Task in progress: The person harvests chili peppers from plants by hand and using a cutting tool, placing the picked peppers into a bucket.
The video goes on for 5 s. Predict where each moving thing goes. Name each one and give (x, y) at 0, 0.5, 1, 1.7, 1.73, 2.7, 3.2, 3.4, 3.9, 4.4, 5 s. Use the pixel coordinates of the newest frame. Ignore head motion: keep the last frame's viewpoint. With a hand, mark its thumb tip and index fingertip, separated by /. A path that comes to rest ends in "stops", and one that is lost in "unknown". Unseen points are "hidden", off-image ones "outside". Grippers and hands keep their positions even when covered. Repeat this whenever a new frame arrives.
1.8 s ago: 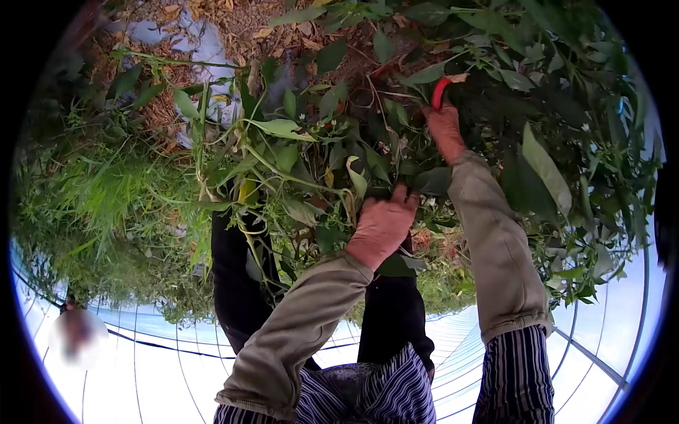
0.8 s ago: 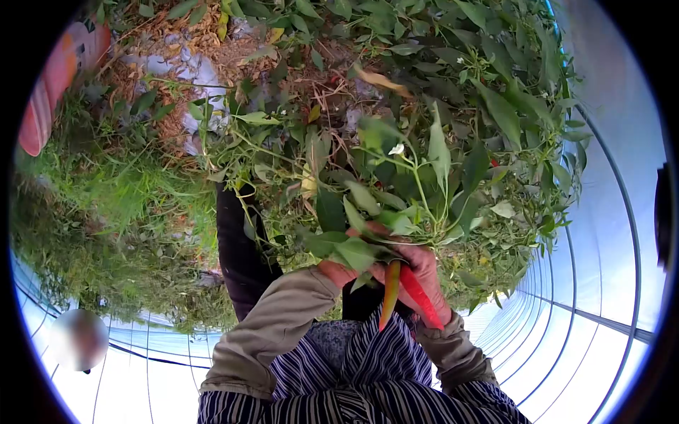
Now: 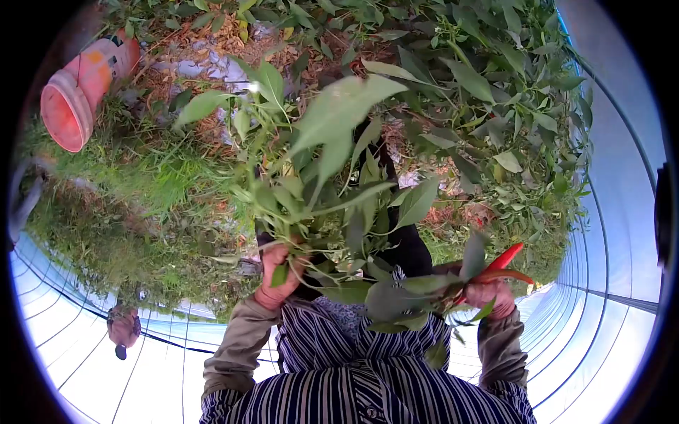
bunch of red and green chili peppers: (499, 267) (464, 218) (360, 201) (238, 295) (240, 296) (544, 272) (358, 229) (374, 228) (364, 233) (331, 229) (272, 214)
leafy pepper plant branch: (324, 196) (246, 203) (230, 201) (242, 201) (244, 200) (378, 133) stops
left hand: (303, 254)/(303, 243) (181, 244)/(187, 231) (189, 246)/(202, 240) (198, 250)/(205, 244) (199, 251)/(207, 243) (403, 247)/(387, 198) (377, 213)/(381, 219) (378, 198)/(379, 209) (392, 219)/(386, 210) (323, 197)/(334, 203) (283, 188)/(285, 194)
right hand: (459, 280)/(441, 267) (433, 220)/(430, 213) (329, 215)/(327, 203) (260, 287)/(264, 273) (263, 292)/(267, 277) (518, 262)/(511, 249) (379, 264)/(398, 218) (395, 253)/(409, 217) (434, 216)/(427, 214) (384, 249)/(389, 221) (438, 263)/(440, 253)

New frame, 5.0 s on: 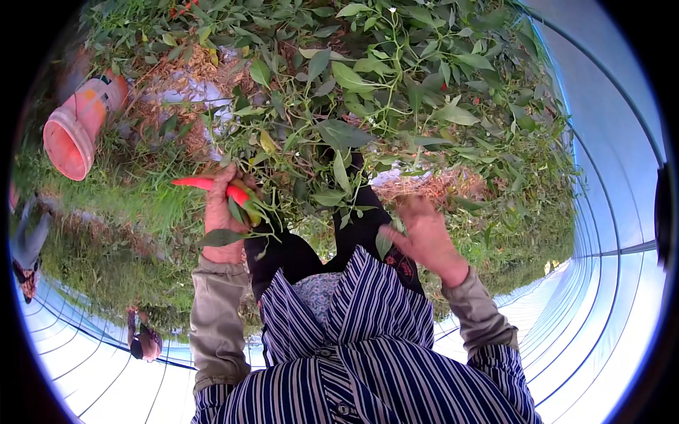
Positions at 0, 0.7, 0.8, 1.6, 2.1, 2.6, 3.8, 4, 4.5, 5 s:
bunch of red and green chili peppers: (225, 190) (245, 186) (246, 186) (242, 190) (248, 185) (237, 185) (274, 199) (220, 218) (104, 255) hidden
small dark cutting tool: hidden hidden hidden (439, 159) (482, 139) hidden (333, 193) (280, 181) (104, 226) (122, 203)
red chili pepper: hidden hidden hidden hidden hidden (435, 86) (294, 179) (239, 212) (103, 249) hidden
left hand: (230, 167)/(234, 173) (255, 167)/(258, 175) (255, 167)/(258, 175) (248, 169)/(252, 176) (254, 165)/(259, 172) (246, 165)/(249, 173) (294, 181)/(295, 164) (229, 202)/(237, 190) (98, 250)/(106, 237) (57, 186)/(72, 180)
right hand: (389, 220)/(392, 212) (401, 103)/(396, 105) (416, 100)/(410, 103) (439, 144)/(436, 144) (468, 142)/(470, 140) (447, 94)/(447, 87) (319, 206)/(321, 186) (278, 178)/(276, 177) (96, 228)/(111, 219) (114, 194)/(127, 194)

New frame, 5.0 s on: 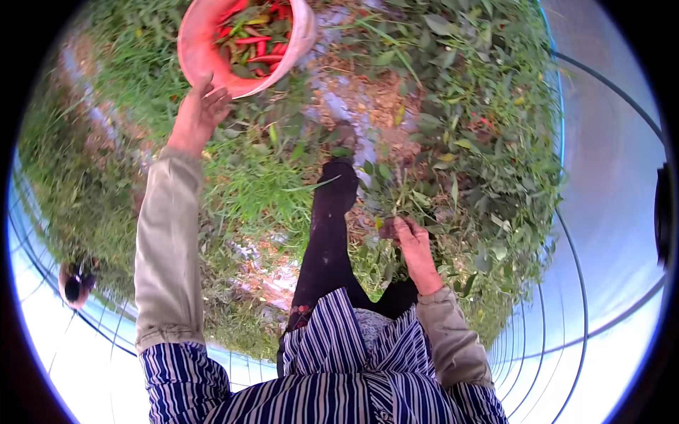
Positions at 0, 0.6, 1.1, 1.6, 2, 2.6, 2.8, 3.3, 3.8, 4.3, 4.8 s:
small dark cutting tool: (389, 228) (434, 203) (516, 182) (548, 129) hidden hidden hidden hidden hidden hidden hidden
bushy pepper plant stem: hidden (505, 128) (505, 128) (505, 128) (484, 78) (456, 79) (465, 82) (451, 94) (458, 101) (463, 110) (477, 113)
long curved red chili pepper: hidden hidden hidden hidden hidden hidden (491, 100) (491, 100) (491, 100) (463, 82) (514, 178)
left hand: (211, 76)/(218, 89) (257, 147)/(263, 149) (312, 144)/(314, 146) (406, 100)/(401, 104) (516, 88)/(508, 84) (576, 58)/(571, 54) (544, 45)/(539, 42) (495, 43)/(501, 42) (487, 133)/(485, 121) (473, 124)/(483, 100) (522, 160)/(518, 176)
right hand: (399, 219)/(389, 221) (443, 194)/(436, 192) (526, 177)/(518, 173) (558, 121)/(551, 119) (518, 91)/(515, 85) (517, 86)/(502, 75) (514, 91)/(497, 95) (486, 152)/(484, 141) (487, 155)/(485, 141) (487, 144)/(480, 134) (478, 147)/(479, 147)

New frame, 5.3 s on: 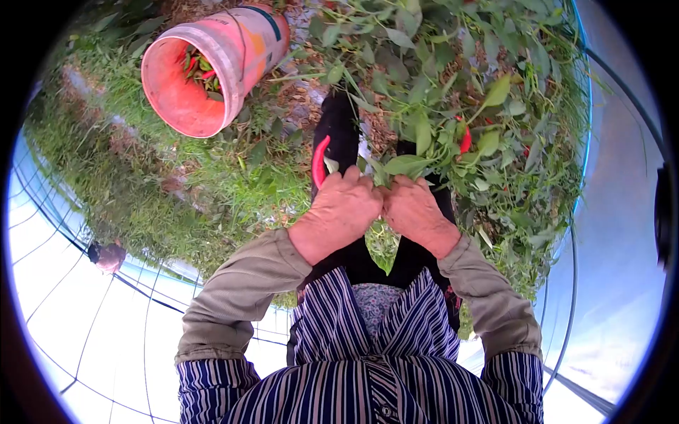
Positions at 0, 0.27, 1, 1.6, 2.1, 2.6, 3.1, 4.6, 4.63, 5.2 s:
bushy pepper plant stem: (424, 127) (400, 124) (405, 107) (415, 110) (435, 124) (436, 141) (440, 150) (524, 123) (471, 98) (471, 98)
long curved red chili pepper: (319, 161) (353, 240) hidden hidden hidden hidden hidden hidden hidden hidden
curled red chili pepper: (380, 207) (373, 232) hidden hidden hidden hidden hidden hidden hidden hidden
curved red chili pepper: (466, 138) (466, 138) (466, 138) (448, 135) (463, 152) (481, 86) (508, 95) (333, 161) (327, 159) (330, 147)
leafy pepper sprig: hidden hidden hidden hidden hidden hidden hidden (353, 198) (350, 198) (349, 184)
green chili pepper: hidden hidden hidden hidden hidden hidden hidden (363, 265) (356, 262) (351, 234)
left hand: (370, 210)/(365, 201) (373, 213)/(369, 225) (242, 108)/(244, 89) (447, 161)/(448, 150) (479, 176)/(475, 185) (490, 100)/(485, 93) (516, 119)/(509, 107) (307, 188)/(326, 169) (300, 181)/(321, 165) (313, 158)/(325, 143)
right hand: (385, 205)/(388, 201) (376, 195)/(384, 191) (352, 184)/(359, 178) (362, 202)/(366, 182) (385, 204)/(387, 185) (399, 214)/(400, 211) (408, 212)/(411, 212) (514, 244)/(513, 211) (530, 252)/(529, 217) (521, 101)/(524, 96)

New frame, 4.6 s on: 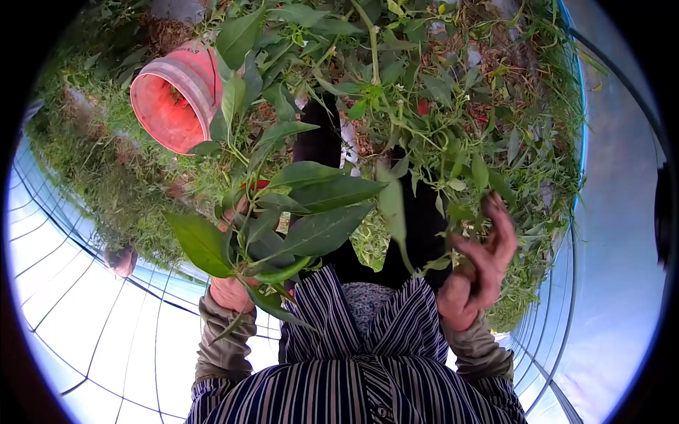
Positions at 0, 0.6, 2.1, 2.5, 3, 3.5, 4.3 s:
curved red chili pepper: (256, 185) (243, 175) hidden (269, 202) (267, 193) (259, 192) (224, 249)
leafy pepper sprig: (278, 217) (267, 209) (313, 226) (330, 218) (296, 209) (291, 218) (252, 261)
slim dark red chili pepper: (422, 107) (422, 107) (464, 283) (306, 283) (398, 309) (320, 383) (330, 187)
green chili pepper: (283, 272) (269, 250) (323, 250) hidden hidden hidden (318, 225)
left hand: (233, 207)/(253, 191) (236, 189)/(250, 174) (288, 203)/(294, 188) (308, 200)/(314, 202) (294, 204)/(289, 204) (275, 202)/(273, 200) (243, 253)/(243, 253)
right hand: (438, 277)/(444, 238) (447, 102)/(454, 94) (458, 261)/(445, 270) (333, 258)/(344, 236) (375, 286)/(372, 282) (303, 344)/(312, 336) (319, 196)/(313, 211)

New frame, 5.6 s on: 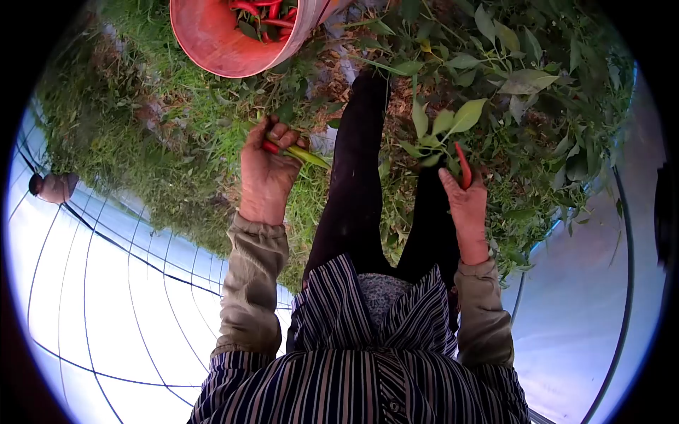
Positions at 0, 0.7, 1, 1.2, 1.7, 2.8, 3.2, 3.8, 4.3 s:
bushy pepper plant stem: (488, 90) (488, 90) (489, 86) (484, 84) (477, 75) (471, 82) (497, 90) (470, 77) (420, 48)
curved red chili pepper: (271, 146) outside hidden hidden hidden hidden hidden hidden hidden
plump red chili pepper: hidden hidden hidden (571, 136) (571, 136) (549, 167) (533, 185) hidden hidden
left hand: (264, 121)/(274, 120) (237, 78)/(239, 68) (394, 108)/(389, 100) (478, 116)/(469, 104) (568, 96)/(570, 93) (540, 160)/(528, 162) (512, 133)/(511, 154) (210, 6)/(224, 15) (555, 203)/(564, 188)
right hand: (453, 169)/(457, 165) (377, 29)/outside (573, 100)/(585, 102) (543, 149)/(555, 138) (520, 140)/(535, 124) (519, 159)/(530, 144) (525, 144)/(533, 134) (503, 136)/(513, 125) (471, 116)/(482, 101)

